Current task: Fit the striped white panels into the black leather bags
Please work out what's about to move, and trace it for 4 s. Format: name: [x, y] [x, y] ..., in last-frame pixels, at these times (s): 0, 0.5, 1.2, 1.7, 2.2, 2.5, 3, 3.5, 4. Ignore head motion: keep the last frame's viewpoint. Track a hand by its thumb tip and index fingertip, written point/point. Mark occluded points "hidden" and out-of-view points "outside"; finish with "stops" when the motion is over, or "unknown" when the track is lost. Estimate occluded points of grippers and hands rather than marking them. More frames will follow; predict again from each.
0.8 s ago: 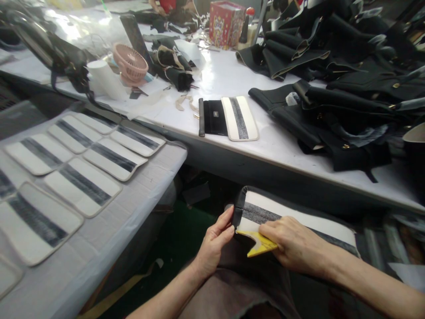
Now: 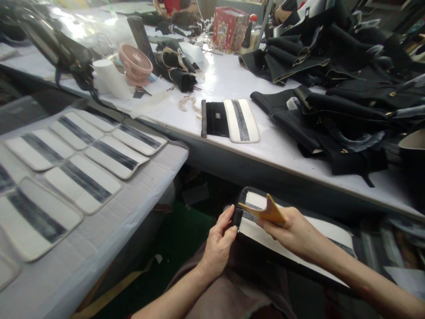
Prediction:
yellow forked scraper tool: [271, 213] [232, 204] [226, 209] [222, 221] [227, 221] [227, 217] [226, 217] [271, 234] [338, 259]
left hand: [236, 227]/[235, 206] [232, 230]/[234, 210] [231, 233]/[234, 214] [230, 226]/[237, 225] [228, 234]/[232, 217] [229, 230]/[232, 210] [235, 227]/[237, 213] [234, 227]/[235, 207] [241, 226]/[238, 197]
right hand: [260, 222]/[265, 232] [240, 223]/[236, 223] [237, 224]/[234, 221] [238, 229]/[231, 223] [238, 226]/[231, 220] [237, 222]/[233, 219] [238, 222]/[228, 216] unknown

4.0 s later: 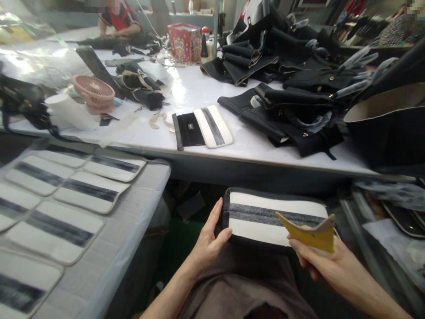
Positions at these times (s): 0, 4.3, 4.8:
yellow forked scraper tool: [313, 235] [262, 143] [262, 143]
black base panel with metal feet: hidden outside [408, 214]

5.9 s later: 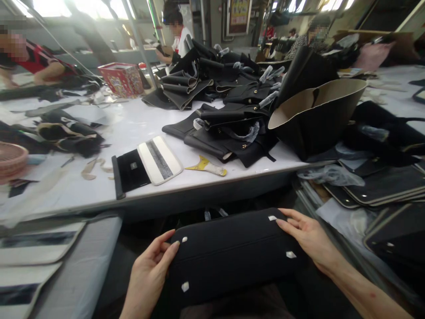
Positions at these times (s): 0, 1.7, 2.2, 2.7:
black base panel with metal feet: [234, 253] [236, 245] [229, 244] [233, 251]

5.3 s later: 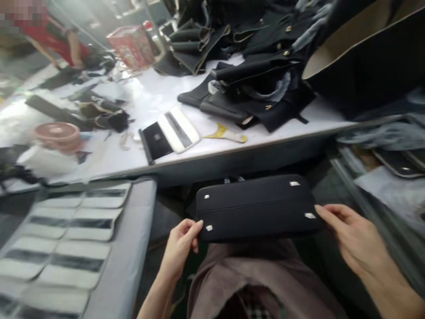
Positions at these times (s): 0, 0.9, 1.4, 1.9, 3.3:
black base panel with metal feet: [254, 209] [242, 212] [239, 213] [245, 212] [246, 212]
left hand: [202, 221]/[197, 233] [200, 233]/[195, 245] unknown
right hand: [314, 207]/[319, 208] [314, 210]/[316, 217] [318, 208]/[322, 221] [315, 212]/[321, 222] [303, 229]/[290, 208]

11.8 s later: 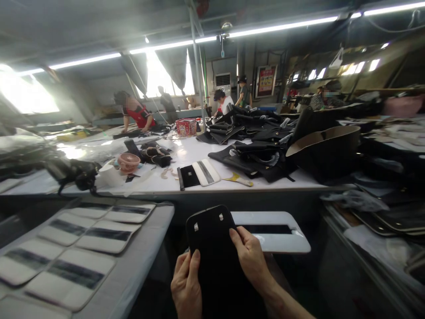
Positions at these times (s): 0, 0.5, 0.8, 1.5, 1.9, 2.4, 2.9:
black leather bag: [218, 275] [220, 269] [216, 264] [212, 258] [208, 264] [212, 268] [211, 269]
black base panel with metal feet: [218, 264] [219, 262] [216, 262] [212, 257] [210, 266] [214, 270] [212, 271]
left hand: [200, 254]/[201, 255] [198, 246]/[197, 245] [196, 243]/[197, 252] [190, 229]/[191, 226] [211, 228]/[219, 218] [212, 230]/[220, 223] [214, 228]/[221, 226]
right hand: [231, 228]/[232, 239] [230, 223]/[231, 229] [227, 222]/[230, 234] [223, 225]/[227, 239] [217, 233]/[220, 243] [222, 233]/[221, 243] [218, 229]/[222, 238]

